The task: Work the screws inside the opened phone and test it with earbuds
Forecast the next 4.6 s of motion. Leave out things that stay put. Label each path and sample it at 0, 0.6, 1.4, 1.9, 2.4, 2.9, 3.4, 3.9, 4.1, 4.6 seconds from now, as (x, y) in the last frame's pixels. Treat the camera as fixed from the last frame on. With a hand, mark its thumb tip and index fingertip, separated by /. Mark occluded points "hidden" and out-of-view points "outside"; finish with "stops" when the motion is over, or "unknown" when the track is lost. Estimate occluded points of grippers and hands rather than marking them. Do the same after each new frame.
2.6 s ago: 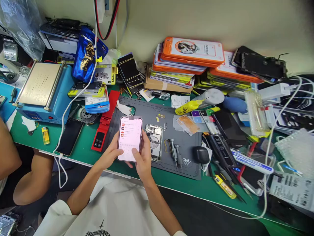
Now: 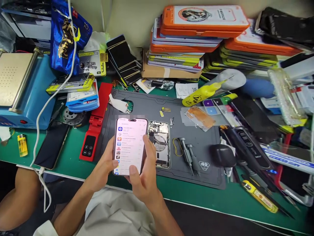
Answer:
smartphone with bright lit screen: (130, 147) (121, 149) (117, 141) (117, 145) stops
black earbud charging case: (222, 155) (222, 155) (227, 153) (221, 161) (225, 177) (154, 185) (70, 169) (73, 159) (73, 159) (72, 161)
left hand: (119, 160)/(123, 134) (110, 149)/(111, 130) (126, 155)/(107, 125) (128, 157)/(112, 132) (117, 173)/(121, 168) (151, 204)/(147, 163) (71, 173)/(64, 161) (73, 161)/(66, 149) (73, 162)/(66, 150) (74, 166)/(65, 149)
right hand: (130, 166)/(144, 139) (143, 182)/(166, 158) (221, 159)/(238, 148) (212, 165)/(234, 152) (258, 188)/(217, 171) (149, 199)/(158, 179) (129, 185)/(121, 172) (123, 178)/(121, 162) (132, 170)/(129, 153) (127, 152)/(125, 140)

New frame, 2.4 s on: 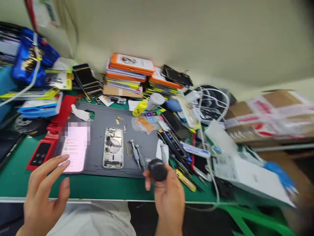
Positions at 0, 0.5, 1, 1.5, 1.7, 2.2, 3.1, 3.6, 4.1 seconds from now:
black earbud charging case: (158, 170) (98, 181) (11, 175) (20, 165) (19, 164) (18, 166) (9, 166) outside (26, 184)
left hand: (69, 177)/(67, 163) (92, 196)/(98, 163) (12, 179)/(7, 163) (20, 169)/(15, 153) (19, 169)/(13, 154) (20, 171)/(13, 154) (12, 172)/outside outside/(5, 180) outside/(37, 177)
right hand: (171, 172)/(154, 166) (94, 195)/(102, 173) (81, 190)/(73, 174) (78, 185)/(78, 168) (87, 174)/(85, 157) (84, 157)/(84, 145) (93, 167)/(87, 164) unknown

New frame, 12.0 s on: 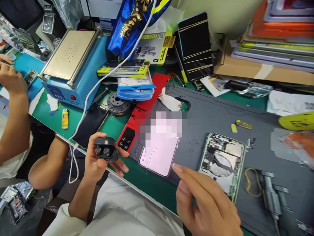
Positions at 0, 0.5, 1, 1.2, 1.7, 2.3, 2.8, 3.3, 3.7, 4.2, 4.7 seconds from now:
black earbud charging case: (105, 149) (98, 153) (104, 173) (117, 159) (129, 164) (132, 179) (135, 174) (129, 165) (138, 164) (140, 164) (149, 177)
left hand: (98, 164)/(104, 137) (84, 150)/(99, 143) (85, 171)/(112, 167) (103, 160)/(124, 146) (116, 164)/(136, 154) (114, 168)/(133, 152) (123, 182)/(132, 158) (112, 170)/(117, 145) (125, 172)/(122, 141) (134, 174)/(138, 150) (144, 190)/(151, 170)
right hand: (180, 178)/(179, 168) (183, 187)/(186, 182) unknown

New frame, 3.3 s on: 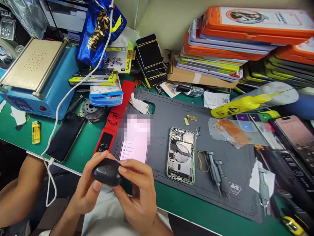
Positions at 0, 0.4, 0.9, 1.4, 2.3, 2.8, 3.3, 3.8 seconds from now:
black earbud charging case: (107, 172) (115, 169) (117, 169) (122, 180) (103, 177) (88, 148) (87, 141) (89, 142)
left hand: (92, 181)/(96, 154) (104, 180)/(99, 149) (112, 180)/(115, 155) (119, 194)/(122, 173) (88, 187)/(90, 177) (75, 158)/(70, 146) (78, 148)/(72, 138) (78, 151)/(75, 140)
right hand: (116, 180)/(120, 170) (126, 175)/(126, 166) (125, 172)/(121, 161) (136, 175)/(129, 169) (166, 169)/(155, 155) (152, 153)/(149, 141) (148, 150)/(146, 138) (143, 158)/(138, 147)

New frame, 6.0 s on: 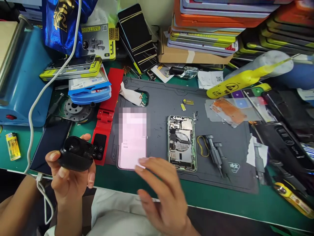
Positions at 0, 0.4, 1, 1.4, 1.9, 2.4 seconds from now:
black earbud charging case: (77, 154) (92, 177) (119, 192) (127, 184) (125, 169) (121, 169)
left hand: (63, 165)/(54, 157) (82, 196)/(76, 199) (116, 217)/(114, 206) (118, 202)/(110, 178) (115, 181)/(111, 160) (116, 187)/(108, 159)
right hand: (146, 189)/(138, 166) (105, 207)/(118, 165) (131, 206)/(134, 187) (138, 194)/(138, 180) (135, 178)/(135, 169) (132, 181)/(131, 174)

